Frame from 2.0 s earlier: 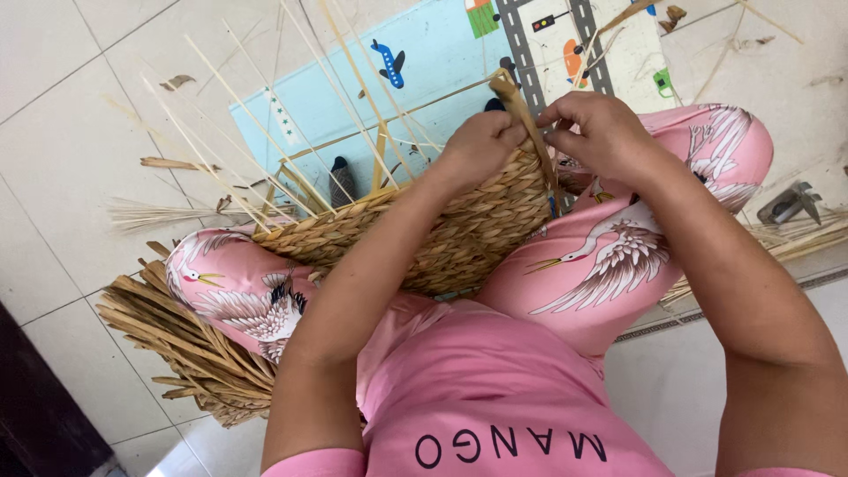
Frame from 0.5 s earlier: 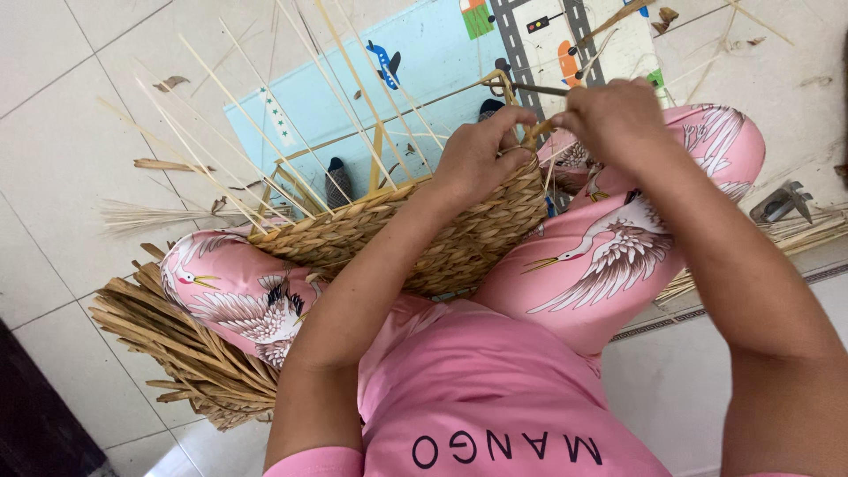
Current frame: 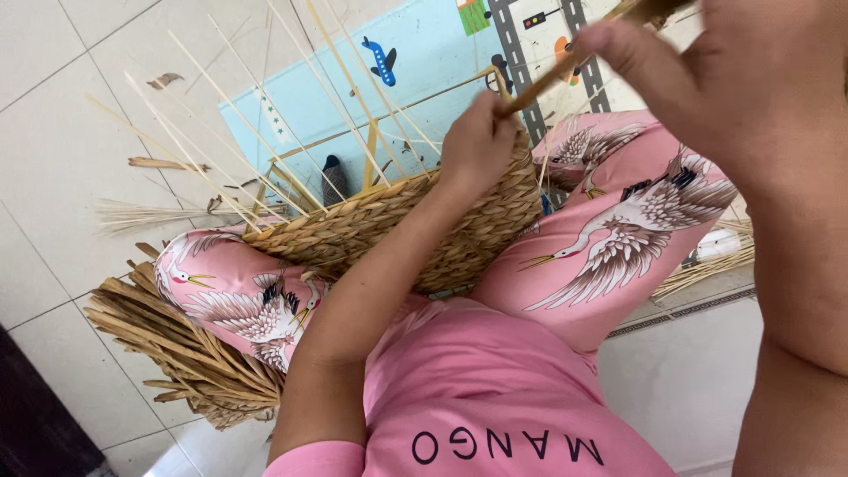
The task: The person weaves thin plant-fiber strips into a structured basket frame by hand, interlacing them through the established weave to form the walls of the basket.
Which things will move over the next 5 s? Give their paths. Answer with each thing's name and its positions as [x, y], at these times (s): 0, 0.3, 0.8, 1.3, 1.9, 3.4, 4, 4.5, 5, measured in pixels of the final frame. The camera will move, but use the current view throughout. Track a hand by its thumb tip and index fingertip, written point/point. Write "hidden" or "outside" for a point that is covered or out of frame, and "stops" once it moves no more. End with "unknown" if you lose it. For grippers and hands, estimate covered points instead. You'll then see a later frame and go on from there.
long brown fiber strip: [556, 73] [456, 61] [507, 114] [528, 133] [665, 149] [597, 85] stops
left hand: [510, 116]/[504, 112] [509, 121]/[485, 100] [515, 124]/[507, 121] [501, 134]/[494, 132] [399, 172]/[396, 170] [407, 213]/[416, 186] [419, 200]/[430, 168] [419, 208]/[423, 174] [429, 211]/[421, 176]
right hand: [572, 68]/[603, 27] [540, 113]/[550, 100] [537, 144]/[532, 124] [547, 131]/[549, 118] [641, 143]/[649, 98] [505, 215]/[486, 195] [525, 209]/[503, 191] [499, 220]/[481, 166] [492, 228]/[467, 167]

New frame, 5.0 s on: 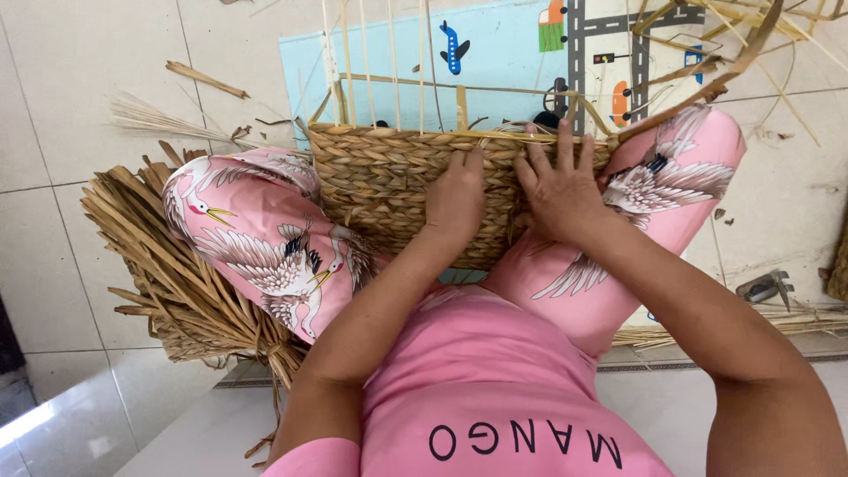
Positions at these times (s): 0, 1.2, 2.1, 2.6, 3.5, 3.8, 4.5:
woven basket with frame and thin stakes: [453, 188] [450, 195] [452, 197] [455, 195] [458, 192] [460, 189] [471, 187]
left hand: [471, 187]/[475, 151] [471, 163]/[461, 156] [451, 157]/[444, 157] [430, 151]/[437, 145] [440, 156]/[439, 151] [445, 159]/[446, 149] [450, 166]/[452, 150]
right hand: [523, 221]/[519, 156] [522, 134]/[530, 114] [484, 141]/[476, 140] [487, 133]/[475, 130] [481, 126]/[477, 106] [530, 23]/[539, 45] [574, 142]/[565, 135]

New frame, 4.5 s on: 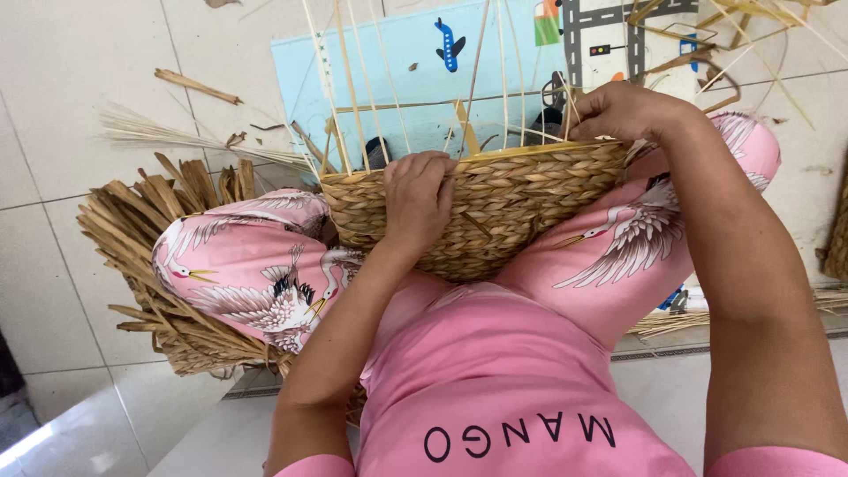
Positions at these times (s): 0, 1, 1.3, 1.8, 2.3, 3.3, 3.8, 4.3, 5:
left hand: [450, 181]/[453, 166] [449, 183]/[450, 168] [448, 184]/[451, 164] [454, 135]/[458, 128] [353, 203]/[365, 183] [344, 217]/[349, 183] [342, 185]/[336, 183] [341, 202]/[331, 200] [345, 192]/[332, 196]
right hand: [573, 142]/[563, 134] [599, 104]/[601, 106] [730, 30]/[731, 25] [518, 154]/[514, 147] [449, 222]/[434, 189] [428, 231]/[418, 170] [409, 165]/[412, 160] stops

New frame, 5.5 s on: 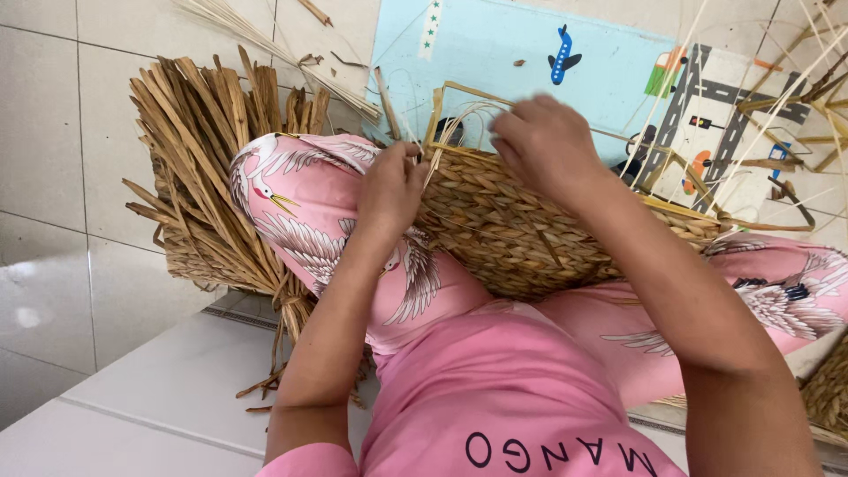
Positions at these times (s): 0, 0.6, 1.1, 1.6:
left hand: [427, 168]/[410, 152] [418, 165]/[421, 161] [423, 164]/[426, 154] [431, 170]/[427, 155]
right hand: [496, 145]/[496, 138] [467, 117]/[451, 105] [497, 54]/[492, 55] outside/[646, 12]

